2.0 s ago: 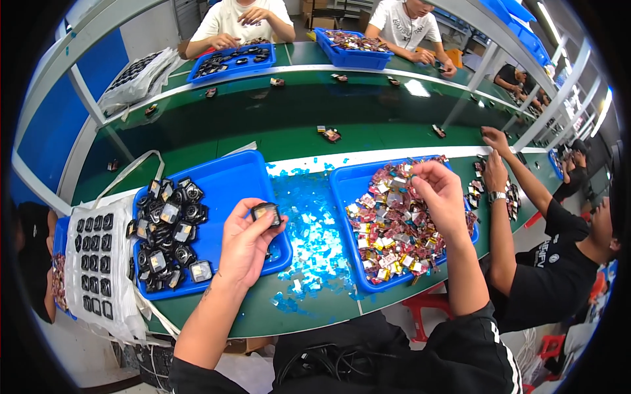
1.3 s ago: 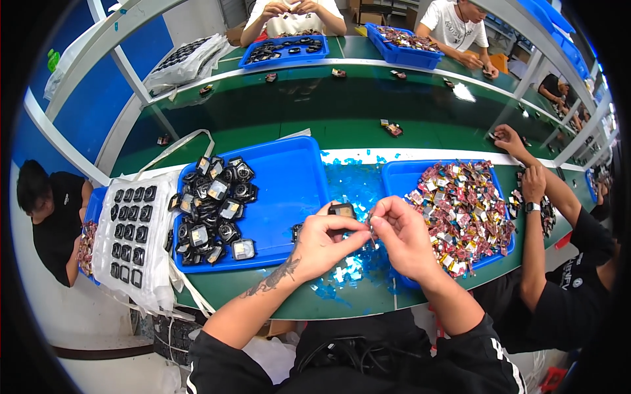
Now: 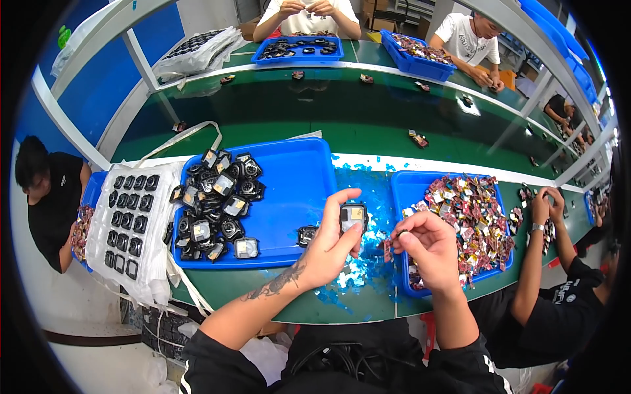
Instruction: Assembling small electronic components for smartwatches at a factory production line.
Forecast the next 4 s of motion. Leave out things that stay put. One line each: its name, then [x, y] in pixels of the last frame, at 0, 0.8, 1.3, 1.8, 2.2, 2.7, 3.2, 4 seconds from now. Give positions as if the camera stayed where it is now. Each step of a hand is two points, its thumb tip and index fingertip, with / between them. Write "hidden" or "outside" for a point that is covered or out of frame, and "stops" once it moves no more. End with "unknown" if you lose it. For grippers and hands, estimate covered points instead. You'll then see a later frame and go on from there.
black smartwatch case: [353, 218] [376, 220] [361, 207] [378, 221] [379, 223] [378, 224] [378, 222] [363, 210]
red circuit board with battery: [388, 250] [367, 249] [391, 246] [391, 241] [374, 247] [374, 249] [377, 251] [380, 224]
left hand: [362, 227]/[364, 202] [368, 239]/[375, 212] [352, 218]/[357, 193] [368, 235]/[373, 206] [370, 241]/[377, 211] [369, 246]/[375, 214] [369, 243]/[376, 214] [357, 223]/[350, 189]
right hand: [400, 239]/[398, 231] [380, 236]/[383, 230] [397, 237]/[401, 229] [394, 241]/[398, 230] [384, 237]/[385, 230] [382, 236]/[389, 235] [381, 230]/[402, 232] [394, 247]/[393, 230]

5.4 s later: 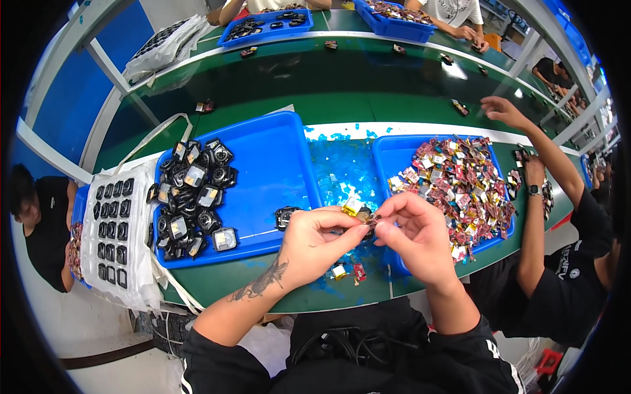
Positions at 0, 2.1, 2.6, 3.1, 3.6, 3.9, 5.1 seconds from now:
black smartwatch case: [363, 221] [408, 103] stops
red circuit board with battery: [363, 216] [450, 107] stops
black smartwatch case: [287, 218] [322, 190] [326, 200] [331, 206] [329, 193] [323, 186] [346, 192]
red circuit board with battery: hidden [358, 233] [359, 235] [363, 236] [366, 209] [344, 222] [346, 218]
left hand: [362, 233]/[364, 226] [335, 198]/[339, 170] [354, 237]/[354, 227] [358, 234]/[355, 224] [330, 199]/[328, 165] [325, 194]/[310, 153] [337, 210]/[349, 177]
right hand: [375, 227]/[379, 215] [375, 225]/[380, 218] [366, 223]/[366, 220] [360, 211]/[357, 209] [376, 202]/[372, 193] [352, 206]/[343, 191] [356, 207]/[356, 199]

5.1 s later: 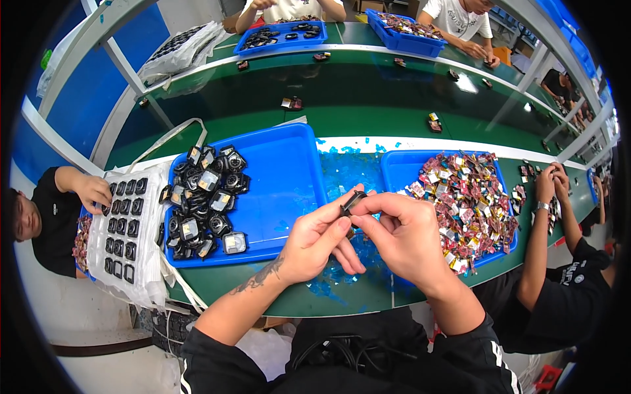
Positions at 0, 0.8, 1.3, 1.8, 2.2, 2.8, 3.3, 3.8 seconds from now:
black smartwatch case: [353, 203] [359, 213] [347, 199] [351, 218] [360, 224] [365, 217] [368, 220] [413, 117]
red circuit board with battery: [352, 229] [363, 239] [351, 229] [365, 243] [366, 234] [366, 231] [361, 226] [407, 116]
left hand: [344, 220]/[357, 189] [345, 227]/[363, 200] [332, 201]/[342, 182] [353, 236]/[369, 218] [364, 245]/[370, 234] [363, 242]/[378, 213] [362, 235]/[360, 196] outside
right hand: [362, 218]/[362, 210] [361, 222]/[384, 211] [354, 248]/[369, 220] [377, 241]/[379, 229] [382, 245]/[387, 235] [377, 236]/[394, 216] [369, 232]/[387, 204] [410, 119]/[419, 110]

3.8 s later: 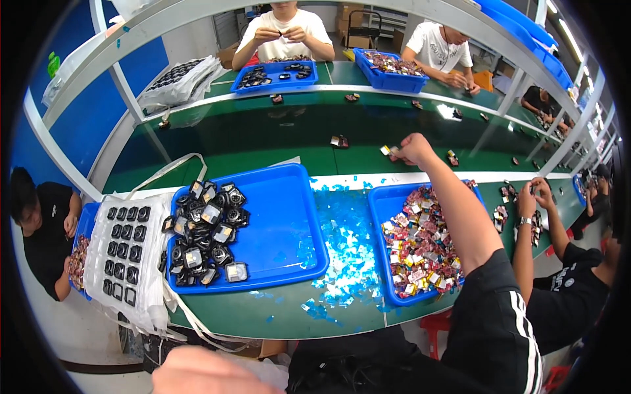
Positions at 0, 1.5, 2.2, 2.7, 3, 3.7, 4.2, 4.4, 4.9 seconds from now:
black smartwatch case: [396, 154] [437, 159] stops
red circuit board with battery: [390, 153] [434, 156] stops
black smartwatch case: hidden [272, 216] [326, 228] [342, 231] [326, 233] [350, 248] [350, 245] [342, 238] [351, 238]
red circuit board with battery: hidden hidden hidden [459, 242] [448, 237] [377, 260] [371, 255] [365, 244] [378, 250]
left hand: outside [283, 220]/[274, 206] [330, 229]/[335, 213] [347, 240]/[347, 208] [335, 235]/[333, 218] [369, 270]/[369, 262] [367, 266]/[367, 258] [362, 253]/[362, 249] [349, 246]/[354, 219]
right hand: [393, 155]/[401, 146] [465, 189]/[466, 175] [459, 224]/[468, 210] [459, 247]/[462, 243] [457, 237]/[459, 233] [382, 258]/[383, 252] [377, 252]/[381, 248] [387, 264]/[389, 257] [389, 257]/[393, 248]

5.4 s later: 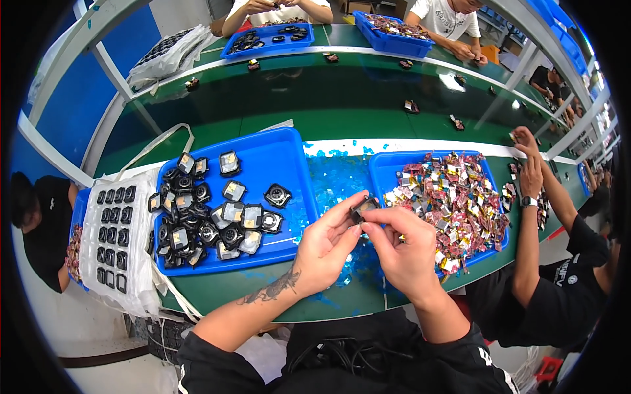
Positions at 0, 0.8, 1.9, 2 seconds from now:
black smartwatch case: [364, 209] [366, 213] [361, 232] [362, 232]
left hand: [358, 231]/[361, 192] [360, 237]/[365, 198] [363, 254]/[368, 241] [365, 252]/[370, 240]
right hand: [369, 226]/[370, 216] [370, 228]/[374, 221] [387, 251]/[385, 240] [387, 250]/[385, 239]

